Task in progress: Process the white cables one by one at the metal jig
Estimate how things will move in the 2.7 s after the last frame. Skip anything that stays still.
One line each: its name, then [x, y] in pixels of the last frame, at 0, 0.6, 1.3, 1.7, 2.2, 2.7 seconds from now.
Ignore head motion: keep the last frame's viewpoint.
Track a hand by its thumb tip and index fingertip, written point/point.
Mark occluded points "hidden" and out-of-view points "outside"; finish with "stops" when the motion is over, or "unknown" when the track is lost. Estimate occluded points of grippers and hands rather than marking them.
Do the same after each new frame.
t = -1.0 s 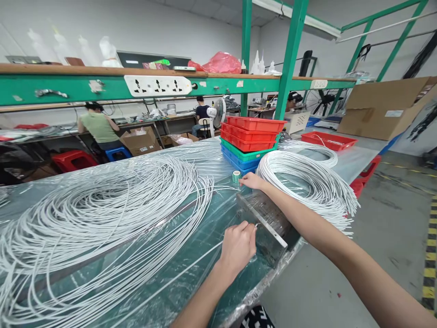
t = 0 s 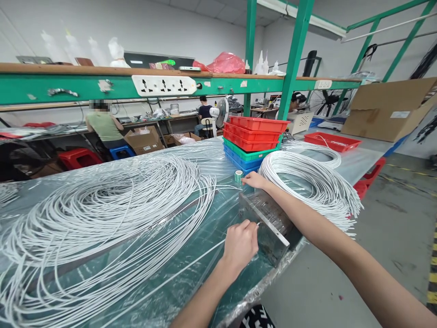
white cable: [175, 275] [175, 277] [175, 276] [174, 277] [172, 270] outside
left hand: [254, 226]/[254, 236] [253, 226]/[254, 236] [253, 226]/[255, 234] [254, 226]/[255, 235] [254, 225]/[255, 235] [211, 262]/[223, 269]
right hand: [242, 179]/[243, 186] [242, 179]/[243, 186] [242, 180]/[243, 186] [242, 180]/[243, 186] [243, 178]/[244, 184] outside

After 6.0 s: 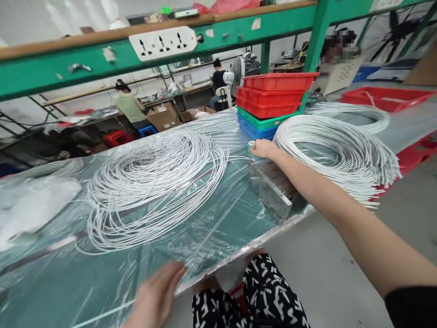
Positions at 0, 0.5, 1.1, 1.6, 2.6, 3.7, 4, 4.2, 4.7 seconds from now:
white cable: [109, 312] [199, 204] [198, 212] [195, 215] [196, 215] [195, 216] [195, 216] [195, 216] [195, 220]
left hand: [181, 278]/[186, 273] [255, 183]/[256, 191] [257, 185]/[259, 190] [257, 185]/[259, 191] stops

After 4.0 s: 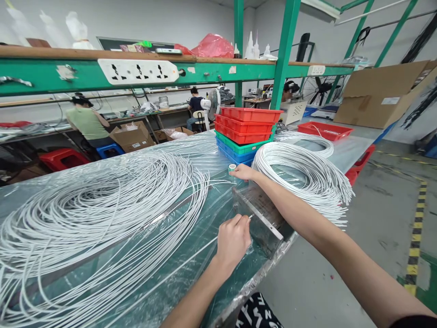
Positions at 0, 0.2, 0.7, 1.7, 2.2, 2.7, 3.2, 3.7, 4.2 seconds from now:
white cable: [174, 272] [174, 271] [174, 277] hidden [137, 276] [119, 264] [136, 234] [191, 200] [177, 259]
left hand: [247, 219]/[248, 227] [247, 219]/[247, 227] [247, 219]/[248, 228] [153, 312]/[174, 287] outside unknown
right hand: [230, 170]/[234, 174] [229, 174]/[236, 176] [229, 176]/[236, 177] outside [217, 169]/[226, 180] [217, 157]/[217, 162] [206, 167]/[209, 166] [222, 160]/[221, 163] [217, 166]/[216, 171]

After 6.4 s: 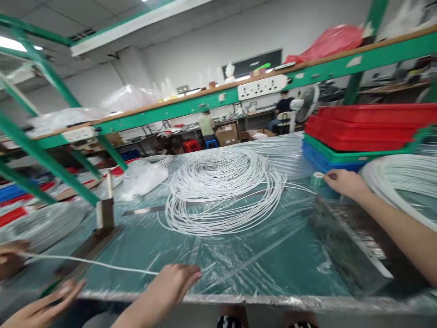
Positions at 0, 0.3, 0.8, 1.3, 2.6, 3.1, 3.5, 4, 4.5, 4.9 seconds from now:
white cable: [96, 262] [194, 239] [234, 237] [247, 233] [246, 235] [243, 231] stops
left hand: [201, 272]/[197, 287] [291, 237]/[295, 242] [330, 229]/[329, 242] [327, 225]/[327, 237] [327, 229]/[326, 236] [328, 226]/[328, 235] stops

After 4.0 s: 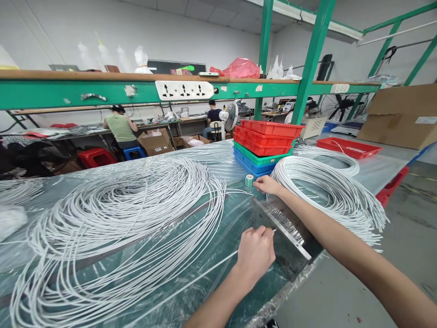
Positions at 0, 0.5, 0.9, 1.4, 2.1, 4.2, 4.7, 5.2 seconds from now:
white cable: [188, 285] [188, 285] [188, 286] [196, 289] outside hidden hidden hidden
left hand: [268, 233]/[270, 242] [268, 234]/[270, 242] [268, 233]/[270, 242] [268, 233]/[269, 242] [238, 284]/[251, 277] outside unknown
right hand: [254, 184]/[255, 189] [253, 184]/[254, 188] [253, 184]/[254, 189] [253, 184]/[254, 190] outside unknown

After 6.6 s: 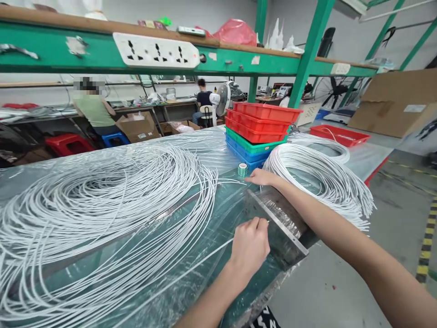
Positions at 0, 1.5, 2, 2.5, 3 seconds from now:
white cable: [178, 278] [172, 288] stops

